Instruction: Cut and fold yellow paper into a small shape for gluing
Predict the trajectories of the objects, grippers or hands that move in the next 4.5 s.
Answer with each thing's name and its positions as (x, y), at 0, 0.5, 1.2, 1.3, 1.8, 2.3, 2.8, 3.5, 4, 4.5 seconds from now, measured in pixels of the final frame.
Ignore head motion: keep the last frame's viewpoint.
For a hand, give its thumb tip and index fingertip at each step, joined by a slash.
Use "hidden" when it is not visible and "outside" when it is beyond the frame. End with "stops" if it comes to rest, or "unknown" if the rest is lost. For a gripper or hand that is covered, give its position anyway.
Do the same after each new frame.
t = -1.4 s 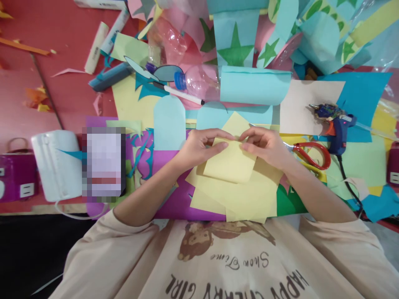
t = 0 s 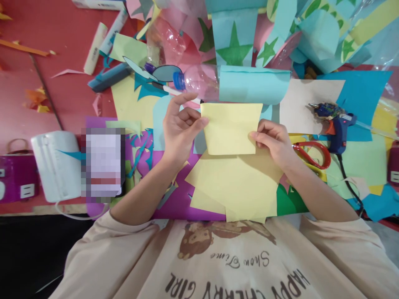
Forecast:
small yellow paper sheet: (231, 129) (231, 129) (228, 133) (228, 133) (228, 134) (235, 124) (239, 119) (242, 114) (240, 114) (244, 109)
left hand: (211, 118)/(196, 99) (208, 117)/(199, 123) (203, 113)/(195, 122) (202, 114)/(193, 123) (200, 112)/(194, 120) (212, 118)/(207, 130) (217, 123)/(209, 135) (219, 123)/(208, 139) (211, 124)/(201, 141) (218, 130)/(206, 144)
right hand: (248, 134)/(261, 141) (249, 134)/(261, 142) (246, 137)/(260, 144) (245, 137)/(260, 144) (246, 137)/(260, 144) (254, 131)/(265, 139) (257, 127)/(268, 134) (260, 124)/(271, 131) (258, 125)/(268, 133) (264, 119)/(272, 128)

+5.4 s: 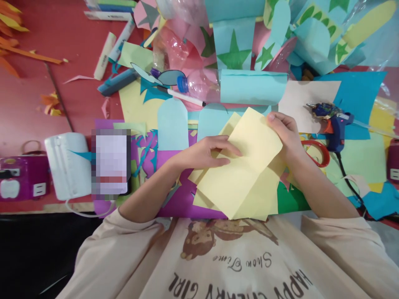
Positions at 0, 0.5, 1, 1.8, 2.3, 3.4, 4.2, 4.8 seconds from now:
small yellow paper sheet: (242, 161) (229, 132) (226, 138) (227, 144) (230, 146) stops
scissors with red and yellow handles: (312, 151) (312, 151) (288, 148) (301, 160) (290, 159) (291, 160) (290, 160) (284, 161)
left hand: (229, 162)/(240, 158) (215, 142)/(224, 128) (218, 146)/(220, 132) (215, 153)/(218, 136) (218, 155)/(224, 141) (220, 156)/(226, 142) stops
right hand: (265, 114)/(274, 134) (303, 140)/(299, 134) (297, 162)/(289, 142) (296, 174)/(298, 157) (284, 174)/(284, 155) (284, 172)/(286, 159) (284, 173)/(285, 158) (278, 173)/(281, 160)

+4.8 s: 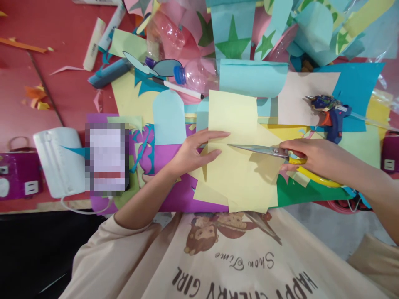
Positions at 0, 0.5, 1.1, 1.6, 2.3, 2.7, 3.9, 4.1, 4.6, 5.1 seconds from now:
small yellow paper sheet: (232, 140) (233, 140) (234, 142) (235, 141) (235, 142) (237, 143) (231, 144) (230, 152) (222, 134) (226, 140)
scissors with red and yellow handles: (283, 154) (283, 153) (276, 155) (276, 154) (268, 155) (268, 156) (298, 139) stops
left hand: (221, 150)/(228, 136) (222, 151)/(228, 135) (222, 153)/(230, 136) (221, 153)/(231, 137) (222, 154)/(232, 137) (223, 154)/(233, 138) (214, 141)/(222, 129) (226, 156)/(235, 138) (219, 120)/(214, 117) (223, 128)/(226, 124)
right hand: (277, 166)/(280, 153) (277, 167)/(278, 151) (271, 165)/(270, 155) (271, 165)/(270, 155) (263, 166)/(266, 157) (263, 166)/(267, 159) (306, 143)/(307, 131) (264, 146)/(258, 133) (236, 126)/(244, 125) (239, 124)/(239, 124)

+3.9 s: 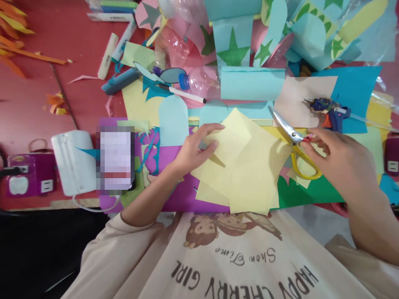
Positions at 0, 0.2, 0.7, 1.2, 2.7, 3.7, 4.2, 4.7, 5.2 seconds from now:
small yellow paper sheet: (232, 145) (231, 152) (223, 136) (227, 142) (229, 144) (229, 143) (229, 141) (227, 141) (227, 144)
left hand: (215, 142)/(223, 131) (227, 157)/(235, 139) (220, 123)/(215, 120) (224, 130)/(227, 126) (230, 132)/(229, 131) (223, 128)/(225, 125) (219, 129)/(225, 123) (216, 126)/(220, 121) (229, 131)/(227, 131)
right hand: (305, 144)/(306, 132) (264, 147)/(258, 135) (236, 128)/(244, 127) (239, 126)/(239, 126) (235, 130)/(233, 133) (238, 129)/(235, 128) (240, 127)/(237, 124) (243, 126)/(241, 123) (237, 131)/(234, 129)

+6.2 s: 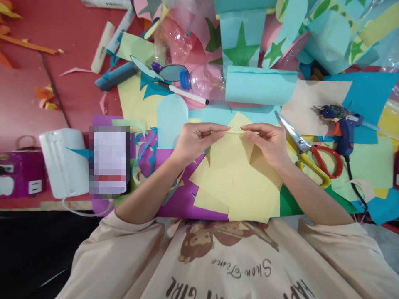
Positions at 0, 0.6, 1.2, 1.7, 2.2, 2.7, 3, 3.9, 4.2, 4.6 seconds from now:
left hand: (226, 134)/(228, 129) (230, 136)/(230, 134) (230, 137)/(231, 133) (232, 138)/(232, 133) (230, 137)/(229, 138) (229, 136)/(230, 136) (228, 131)/(228, 129) (234, 142)/(233, 141) (233, 138)/(228, 137) (233, 137)/(228, 137)
right hand: (243, 133)/(241, 131) (240, 137)/(239, 134) (240, 139)/(240, 134) (239, 140)/(238, 137) (241, 139)/(239, 140) (241, 138)/(239, 136) (244, 134)/(243, 129) (236, 141)/(237, 143) (240, 138)/(241, 140) (242, 136)/(243, 141)

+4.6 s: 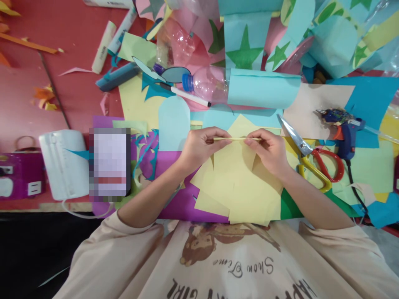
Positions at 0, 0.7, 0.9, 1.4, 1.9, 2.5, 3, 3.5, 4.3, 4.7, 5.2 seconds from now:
left hand: (235, 140)/(230, 140) (228, 131)/(229, 131) (227, 129)/(230, 132) (232, 142)/(233, 139) (229, 136)/(228, 133) (229, 132)/(226, 134) (232, 137)/(230, 137) (229, 137)/(232, 134) (232, 140)/(233, 135) (231, 140)/(232, 136) (235, 143)/(236, 140)
right hand: (244, 140)/(245, 144) (246, 138)/(247, 141) (247, 137)/(247, 141) (244, 139)/(243, 141) (247, 137)/(246, 139) (248, 136)/(245, 139) (246, 137)/(244, 138) (247, 136)/(246, 133) (244, 140)/(243, 136) (243, 141)/(243, 138) (242, 141)/(241, 143)

